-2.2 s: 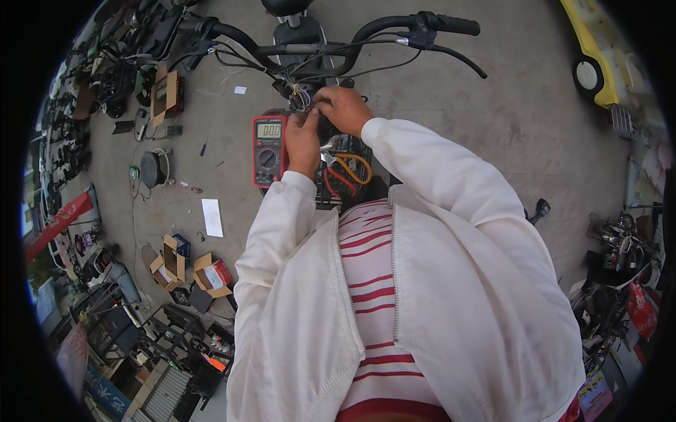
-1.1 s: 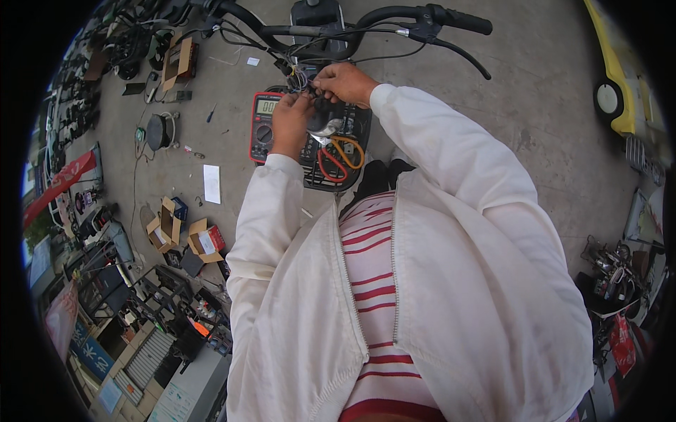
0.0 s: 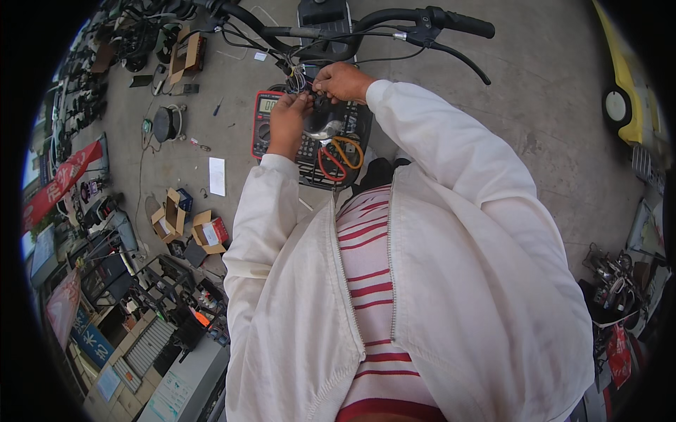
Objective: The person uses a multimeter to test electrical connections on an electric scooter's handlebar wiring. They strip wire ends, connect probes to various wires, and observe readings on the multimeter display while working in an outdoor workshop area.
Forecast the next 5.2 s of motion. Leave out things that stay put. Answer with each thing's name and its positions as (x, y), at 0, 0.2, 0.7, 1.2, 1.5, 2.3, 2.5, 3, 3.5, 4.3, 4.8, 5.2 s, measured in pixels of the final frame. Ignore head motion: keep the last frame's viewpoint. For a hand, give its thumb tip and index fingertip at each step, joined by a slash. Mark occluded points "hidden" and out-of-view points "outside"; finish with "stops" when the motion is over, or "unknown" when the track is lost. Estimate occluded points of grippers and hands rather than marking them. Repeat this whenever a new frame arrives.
black scooter headlight housing: (322, 116) (322, 116) (322, 116) (322, 116) (322, 116) (328, 103) (325, 110) (312, 126) (314, 122) (331, 107) (334, 100) (323, 105)
right hand: (315, 86)/(314, 88) (316, 83)/(314, 87) (330, 84)/(328, 87) (313, 89)/(311, 85) (314, 85)/(314, 83) (345, 87)/(342, 82) (342, 102)/(340, 89) (306, 84)/(324, 72) (315, 83)/(324, 76) (343, 82)/(343, 75) (355, 80)/(354, 67) (329, 88)/(330, 81)

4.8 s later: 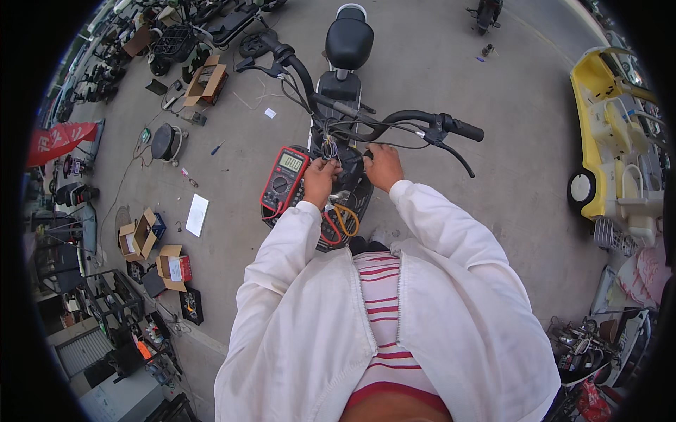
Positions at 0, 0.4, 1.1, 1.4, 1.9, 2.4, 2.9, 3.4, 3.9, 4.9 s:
black multimeter probe lead: hidden hidden hidden hidden hidden hidden (358, 210) (292, 232) (290, 230) (291, 236)
right hand: (368, 158)/(369, 148) (347, 160)/(349, 155) (341, 156)/(343, 156) (342, 155)/(344, 155) (342, 156)/(342, 155) (352, 167)/(352, 161) (363, 211)/(362, 209) (302, 235)/(303, 228) (304, 219)/(306, 217) (303, 233)/(306, 231)

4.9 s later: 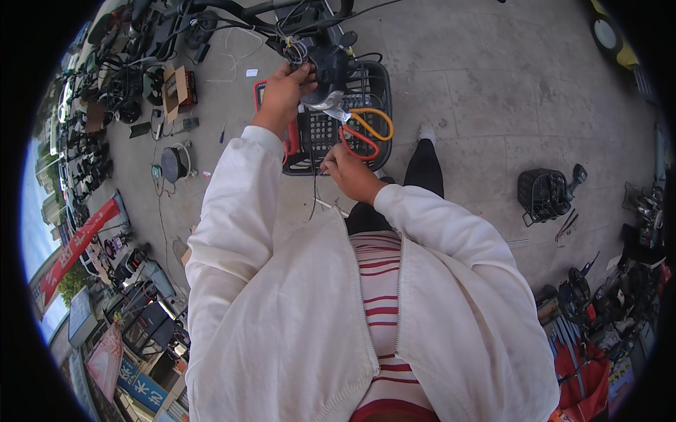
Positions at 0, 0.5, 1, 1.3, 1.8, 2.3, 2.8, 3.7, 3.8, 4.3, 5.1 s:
bundle of colored wires: (296, 52) (298, 50) (303, 49) (304, 48) (306, 60) (314, 51) (307, 52) stops
black multimeter probe lead: (316, 175) (312, 187) (306, 185) (304, 185) (296, 198) (297, 193) (292, 202) (339, 174) (339, 174) (330, 168) (319, 171)
left hand: (306, 65)/(308, 64) (307, 65)/(310, 64) (311, 61)/(315, 62) (312, 61)/(316, 60) (318, 65)/(320, 64) (322, 63)/(324, 62) (314, 64)/(317, 64) stops
right hand: (327, 164)/(331, 160) (317, 180)/(316, 175) (312, 207)/(308, 200) (313, 206)/(309, 199) (312, 201)/(308, 194) (316, 195)/(316, 190) (325, 194)/(325, 192) (352, 183)/(355, 179) (352, 181)/(353, 180) (339, 179)/(335, 165) (320, 176)/(325, 179)

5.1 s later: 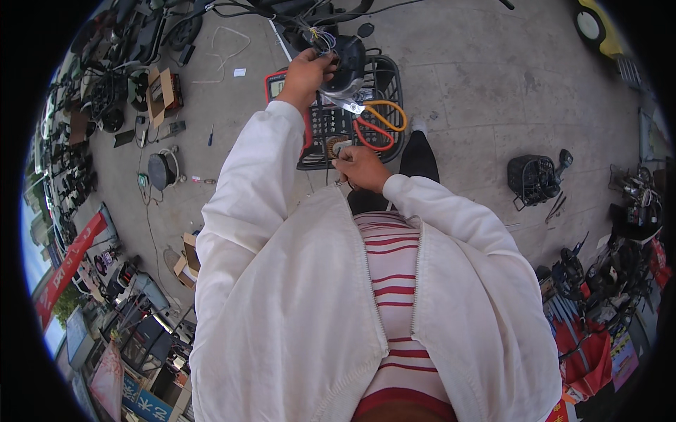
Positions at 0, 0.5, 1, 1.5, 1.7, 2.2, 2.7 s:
black multimeter probe lead: (335, 162) (329, 163) (315, 164) (342, 170) (344, 169) (318, 175) (318, 175)
right hand: (335, 168)/(340, 171) (326, 172)/(330, 168) (313, 167)/(316, 163) (337, 157)/(340, 161) (337, 156)/(341, 164) (386, 158)/(391, 166) (385, 157)/(390, 159)

